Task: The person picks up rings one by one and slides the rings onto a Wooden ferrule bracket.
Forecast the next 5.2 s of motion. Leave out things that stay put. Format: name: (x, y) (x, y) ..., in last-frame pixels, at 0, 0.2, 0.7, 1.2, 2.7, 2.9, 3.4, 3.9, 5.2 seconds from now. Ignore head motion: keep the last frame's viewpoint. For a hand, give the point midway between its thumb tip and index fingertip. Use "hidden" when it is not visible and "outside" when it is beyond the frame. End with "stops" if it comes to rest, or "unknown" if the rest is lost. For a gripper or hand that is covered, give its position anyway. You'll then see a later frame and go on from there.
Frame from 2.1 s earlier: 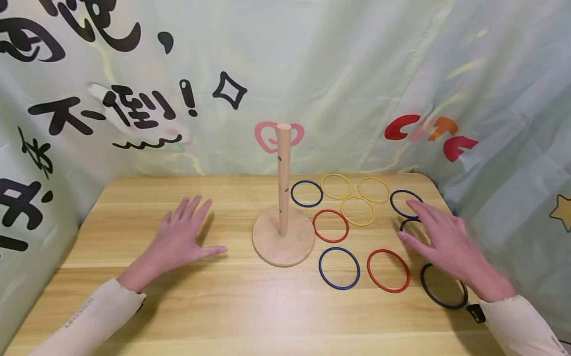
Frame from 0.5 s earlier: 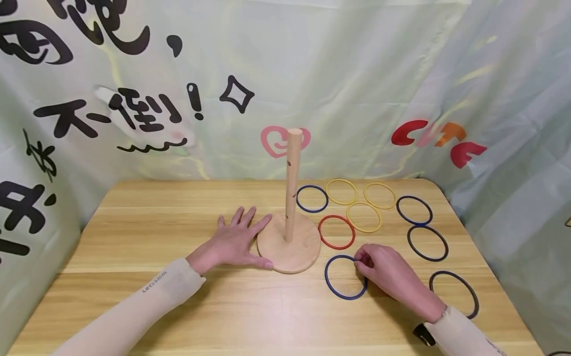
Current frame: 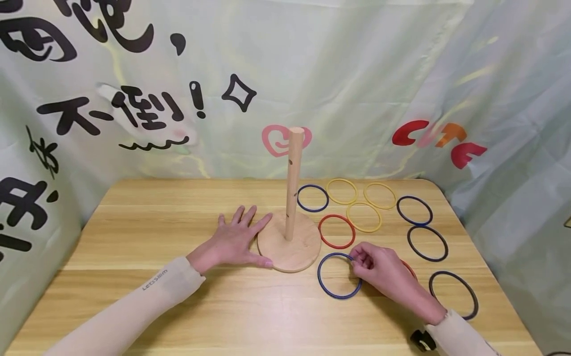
blue plastic ring: (340, 276) (339, 272) (337, 251) (334, 201) (291, 202) (290, 216) (291, 237) stops
right hand: (359, 265) (356, 261) (358, 237) (362, 189) (315, 197) (313, 212) (311, 229) (313, 233) (396, 254)

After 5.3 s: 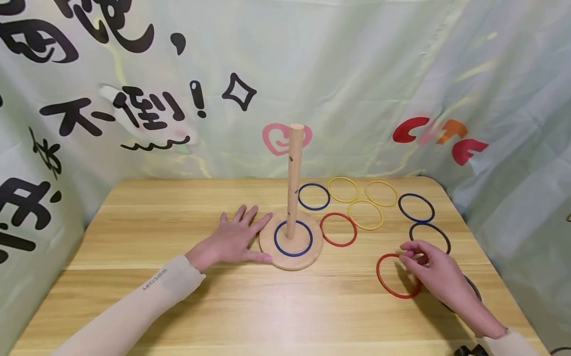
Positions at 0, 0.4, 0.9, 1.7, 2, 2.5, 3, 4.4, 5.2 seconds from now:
red plastic ring: (399, 276) (399, 276) (395, 275) (362, 265) (347, 245) (321, 199) (311, 148) (294, 223) (294, 236)
right hand: (405, 254) (412, 262) (413, 266) (381, 250) (370, 229) (351, 184) (344, 139) (315, 216) (315, 230)

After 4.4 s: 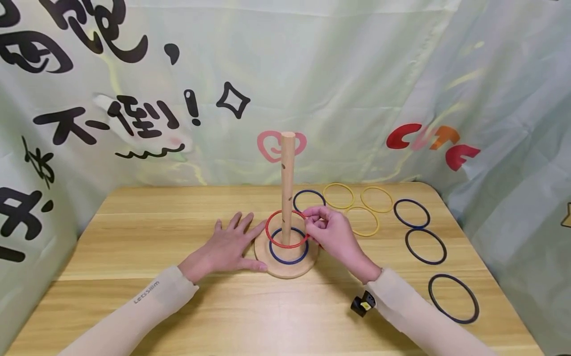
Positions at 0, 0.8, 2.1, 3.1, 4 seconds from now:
red plastic ring: (288, 229) (289, 243) stops
blue plastic ring: (453, 299) (453, 299) (453, 299) (453, 299) (438, 299)
right hand: (310, 222) (310, 236) (349, 242) (465, 266) (460, 290)

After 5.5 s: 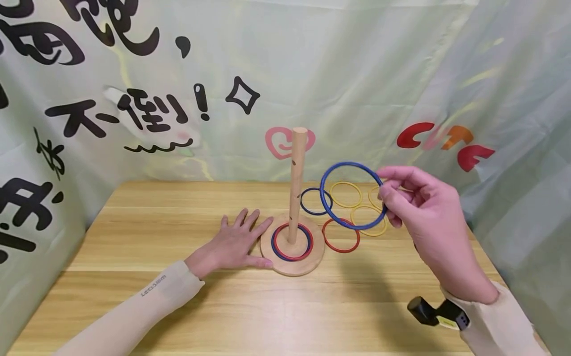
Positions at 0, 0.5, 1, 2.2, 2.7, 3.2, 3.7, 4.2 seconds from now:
blue plastic ring: (353, 196) (327, 148) (304, 172) (293, 236) stops
right hand: (383, 183) (361, 140) (333, 164) (314, 230) (315, 234) (340, 236) (362, 240) (362, 239)

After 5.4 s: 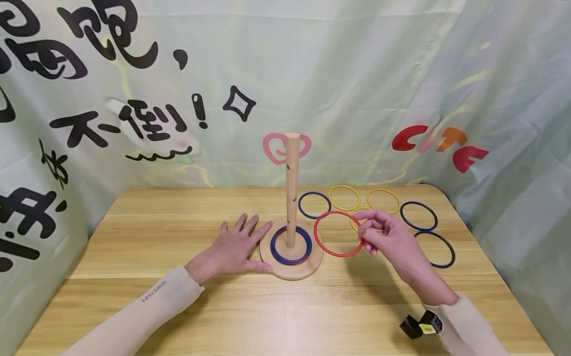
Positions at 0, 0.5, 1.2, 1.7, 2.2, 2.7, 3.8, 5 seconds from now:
red plastic ring: (339, 234) (332, 188) (302, 161) (291, 199) (289, 230) (291, 241) stops
yellow plastic ring: (368, 223) (368, 223) (368, 223) (368, 223) (368, 223) (368, 223) (366, 222) (356, 236)
right hand: (361, 227) (359, 181) (332, 155) (318, 196) (311, 225) (312, 236) (377, 218) (375, 228)

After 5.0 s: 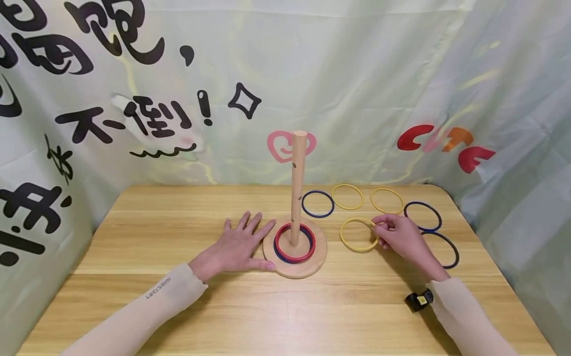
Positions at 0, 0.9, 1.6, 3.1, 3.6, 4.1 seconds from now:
yellow plastic ring: (360, 235) (346, 206) (326, 146) (295, 239) stops
right hand: (378, 228) (369, 196) (358, 139) (316, 231) (327, 234) (397, 237)

